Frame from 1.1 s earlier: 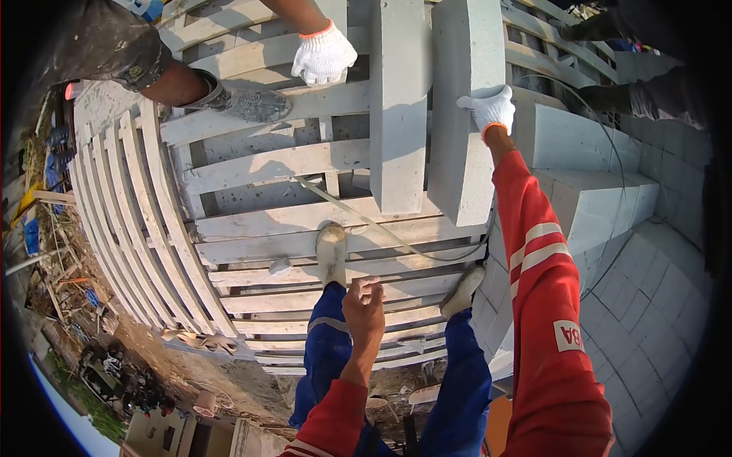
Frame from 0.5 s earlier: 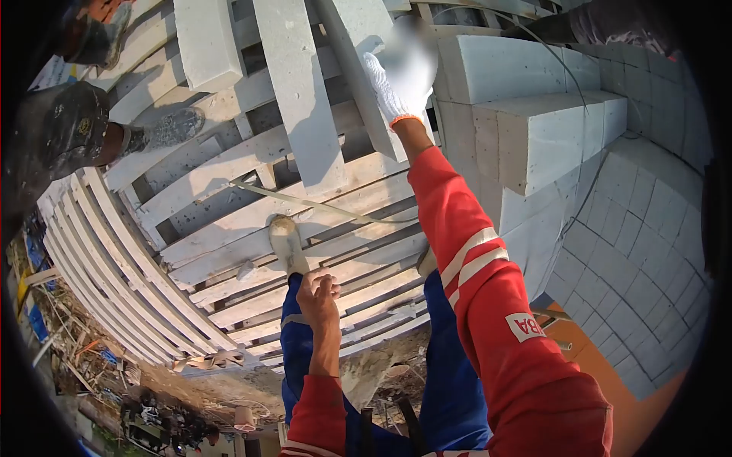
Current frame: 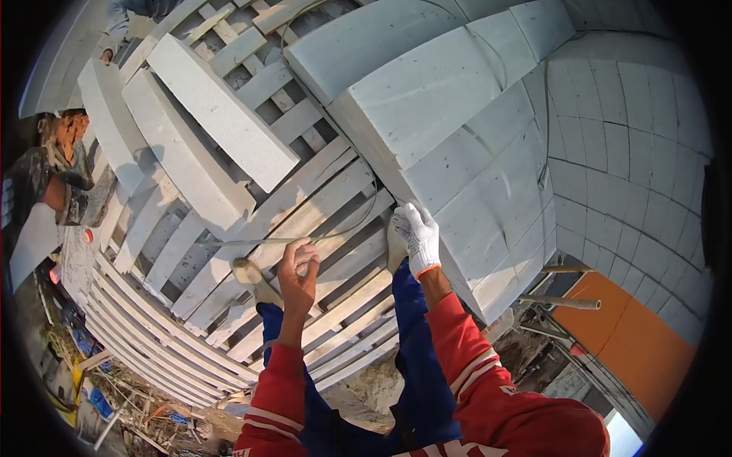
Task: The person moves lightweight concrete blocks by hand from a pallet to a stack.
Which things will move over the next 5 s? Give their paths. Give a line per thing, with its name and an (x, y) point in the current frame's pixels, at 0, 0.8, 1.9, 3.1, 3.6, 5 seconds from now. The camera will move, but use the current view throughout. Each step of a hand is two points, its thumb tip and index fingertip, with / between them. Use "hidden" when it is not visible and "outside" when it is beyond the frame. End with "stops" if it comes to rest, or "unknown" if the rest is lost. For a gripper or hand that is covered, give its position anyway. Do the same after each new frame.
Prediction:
light grey concrete block: (429, 94) (464, 90) (503, 138) (401, 285) (206, 433) (147, 203)
left hand: (315, 259)/(308, 242) (408, 105)/(383, 78) (459, 204)/(455, 154) (343, 338)/(322, 324) outside (220, 373)/(220, 366)
right hand: (409, 205)/(403, 203) (441, 128)/(448, 145) (505, 102)/(528, 141) (476, 228)/(461, 223) (227, 393)/(237, 391) (259, 302)/(268, 293)

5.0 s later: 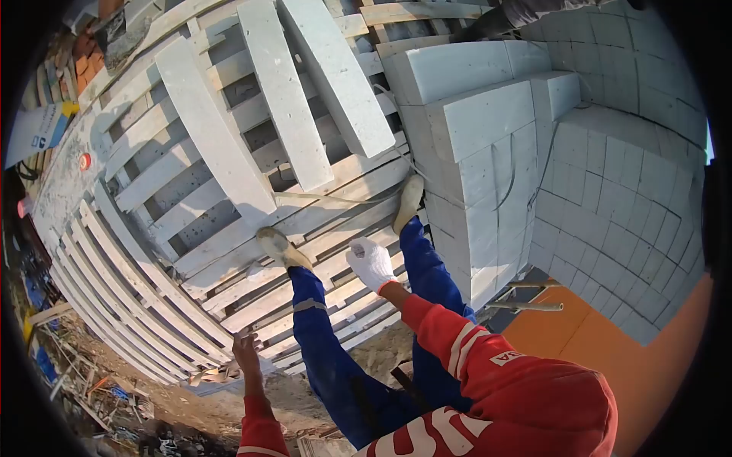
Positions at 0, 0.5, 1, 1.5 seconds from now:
light grey concrete block: (483, 118) (483, 118) (494, 117) (510, 130)
left hand: (250, 336)/(247, 329) (446, 120)/(428, 123) (451, 116)/(447, 116) (530, 138)/(504, 132)
right hand: (348, 252)/(353, 244) (482, 236)/(479, 234) (467, 294)/(464, 294) (536, 142)/(518, 136)

